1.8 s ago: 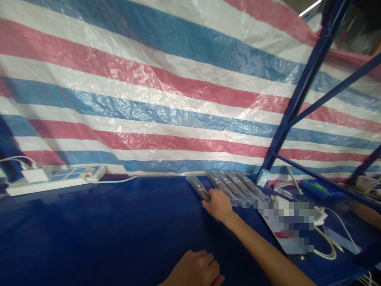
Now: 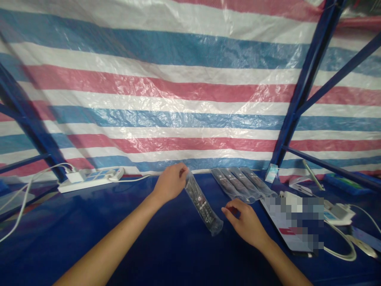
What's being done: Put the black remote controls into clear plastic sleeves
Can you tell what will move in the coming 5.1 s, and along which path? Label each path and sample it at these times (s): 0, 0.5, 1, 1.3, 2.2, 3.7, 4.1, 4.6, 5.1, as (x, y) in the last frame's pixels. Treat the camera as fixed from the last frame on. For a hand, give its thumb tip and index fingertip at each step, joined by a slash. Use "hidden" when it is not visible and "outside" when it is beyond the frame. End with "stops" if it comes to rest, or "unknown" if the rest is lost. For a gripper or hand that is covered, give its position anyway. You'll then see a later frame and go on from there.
black remote control: (202, 205) (215, 218) (209, 209) (193, 205) (186, 207) stops
clear plastic sleeve: (202, 203) (205, 195) (164, 192) (171, 217) (173, 217) (174, 220) stops
black remote control: (225, 184) (225, 184) (225, 184) (225, 184) (221, 179) (217, 201) (225, 202) (221, 201) (200, 195)
clear plastic sleeve: (226, 185) (226, 185) (226, 185) (226, 185) (221, 180) (217, 197) (224, 190) (191, 140) (182, 203)
left hand: (186, 170)/(187, 175) (192, 156)/(191, 162) (145, 155)/(141, 162) (162, 187)/(159, 191) (156, 189)/(158, 190) (203, 165)/(204, 168) (217, 158)/(219, 160) (172, 113)/(170, 117) (162, 181)/(161, 187)
right hand: (223, 206)/(226, 214) (215, 239)/(219, 224) (216, 224)/(224, 225) (200, 217)/(207, 216) (221, 185)/(227, 182) (241, 212)/(238, 219) (231, 228)/(233, 220) (228, 220)/(233, 222) (207, 206)/(213, 206)

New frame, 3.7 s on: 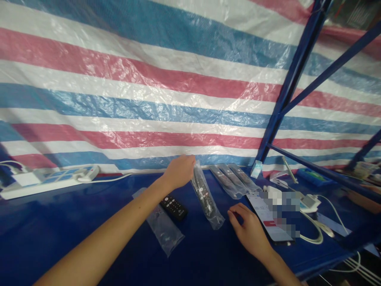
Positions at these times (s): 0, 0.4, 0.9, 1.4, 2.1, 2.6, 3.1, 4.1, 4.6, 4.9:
black remote control: (206, 199) (215, 201) (211, 199) (189, 194) stops
clear plastic sleeve: (207, 196) (216, 190) (181, 135) (168, 203) (170, 205) (173, 203) stops
black remote control: (225, 181) (225, 181) (225, 181) (225, 181) (220, 180) (210, 200) (213, 199) (231, 205) (225, 209) (216, 194)
clear plastic sleeve: (226, 183) (226, 183) (226, 183) (226, 183) (220, 181) (210, 200) (215, 203) (236, 199) (231, 176) (185, 151)
left hand: (192, 163)/(193, 165) (209, 156)/(210, 158) (158, 101)/(156, 107) (146, 181)/(145, 186) (148, 184)/(150, 181) (195, 179)/(194, 181) (201, 180)/(199, 178) (223, 163)/(224, 168) (217, 131)/(215, 137) (156, 136)/(151, 142)
right hand: (230, 210)/(227, 216) (219, 226)/(222, 217) (217, 218)/(221, 219) (196, 205)/(202, 204) (224, 192)/(222, 194) (220, 220)/(222, 229) (233, 215)/(235, 223) (239, 234)/(241, 225) (231, 227)/(233, 222) (227, 213)/(230, 212)

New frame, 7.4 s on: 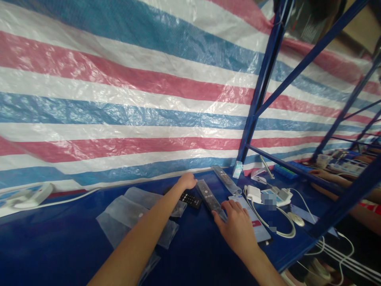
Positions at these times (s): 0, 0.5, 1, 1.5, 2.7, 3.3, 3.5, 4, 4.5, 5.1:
black remote control: (210, 199) (215, 204) (221, 207) (230, 214) (204, 191) stops
clear plastic sleeve: (211, 200) (216, 205) (224, 205) (238, 194) (175, 192) stops
black remote control: (226, 180) (226, 180) (226, 180) (226, 180) (222, 175) (221, 187) (222, 198) (223, 203) (228, 202) (234, 209)
clear plastic sleeve: (227, 181) (227, 181) (227, 181) (227, 181) (223, 176) (221, 190) (222, 201) (224, 208) (228, 202) (234, 188)
left hand: (199, 181)/(196, 179) (202, 182)/(199, 178) (205, 170)/(210, 172) (221, 153)/(225, 157) (149, 180)/(150, 184) (180, 181)/(178, 184) (202, 182)/(202, 185) (221, 181)/(218, 179) (216, 170)/(221, 170) (229, 152)/(234, 155)
right hand: (216, 210)/(220, 210) (228, 218)/(231, 222) (238, 227)/(239, 233) (231, 233)/(235, 220) (223, 180)/(228, 177) (222, 195)/(226, 191) (221, 207)/(227, 204) (250, 225)/(253, 223) (248, 229)/(249, 230) (236, 229)/(239, 222)

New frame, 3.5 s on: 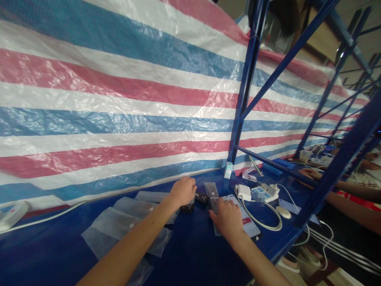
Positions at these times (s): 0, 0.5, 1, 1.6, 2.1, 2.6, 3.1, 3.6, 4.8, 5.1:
black remote control: (213, 199) (215, 205) (219, 203) (224, 209) (212, 200) (209, 184) (209, 187) (217, 182) (239, 240) (237, 238)
clear plastic sleeve: (214, 203) (217, 211) (219, 204) (220, 189) (202, 145) (185, 187) (175, 189) (189, 183) (211, 189) (210, 185)
left hand: (194, 185)/(194, 188) (213, 183)/(210, 181) (207, 173)/(212, 172) (216, 155)/(221, 157) (193, 113)/(195, 116) (167, 172)/(164, 175) (200, 181)/(194, 183) (208, 186)/(210, 188) (213, 210)/(218, 211) (215, 210)/(220, 211)
right hand: (213, 209)/(219, 205) (240, 223)/(243, 221) (239, 227)/(240, 228) (228, 229)/(231, 221) (218, 216)/(220, 215) (216, 191)/(218, 191) (209, 194)/(213, 190) (224, 193)/(228, 192) (251, 258)/(254, 262) (247, 257)/(251, 259)

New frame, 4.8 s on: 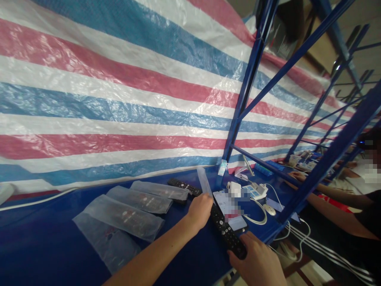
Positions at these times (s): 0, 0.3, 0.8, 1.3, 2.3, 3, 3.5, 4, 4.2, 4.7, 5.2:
black remote control: (185, 188) (185, 188) (185, 188) (185, 188) (185, 188) (185, 188) (185, 188) (185, 188) (180, 186) (182, 188) (219, 218)
clear plastic sleeve: (160, 190) (160, 190) (160, 190) (160, 190) (160, 190) (160, 190) (160, 190) (160, 190) (160, 190) (154, 189) (177, 190)
black remote control: (227, 231) (225, 229) (230, 240) (221, 234) (214, 211) (211, 201) (211, 175) (210, 171) (212, 175) stops
clear plastic sleeve: (205, 184) (203, 180) (207, 188) (208, 196) (214, 213) (210, 205) (211, 175) (210, 172) (214, 176) stops
left hand: (205, 203)/(210, 205) (207, 204)/(211, 205) (215, 216)/(219, 218) (210, 224)/(217, 225) (208, 272)/(210, 270) (212, 276)/(209, 271) (210, 268)/(207, 269) unknown
right hand: (236, 248)/(239, 250) (233, 246)/(236, 248) (235, 253)/(239, 258) (229, 255)/(233, 248) (215, 223)/(221, 226) (207, 211)/(213, 209) (210, 180)/(213, 176) (207, 177)/(211, 173) (195, 190)/(200, 185) (192, 198)/(198, 197) (228, 232)/(232, 234)

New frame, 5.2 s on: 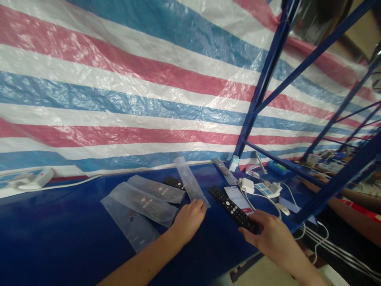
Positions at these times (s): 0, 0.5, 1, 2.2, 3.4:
black remote control: (234, 211) (243, 241) (250, 252) (220, 217) (209, 170)
clear plastic sleeve: (191, 182) (195, 187) (209, 192) (211, 196) (210, 171)
left hand: (200, 210)/(203, 211) (208, 208)/(213, 210) (217, 216)/(220, 219) (217, 229)/(224, 230) (205, 254)/(203, 259)
right hand: (241, 225)/(245, 228) (255, 265)/(254, 253) (264, 277)/(261, 264) (226, 240)/(240, 248) (212, 177)/(216, 175)

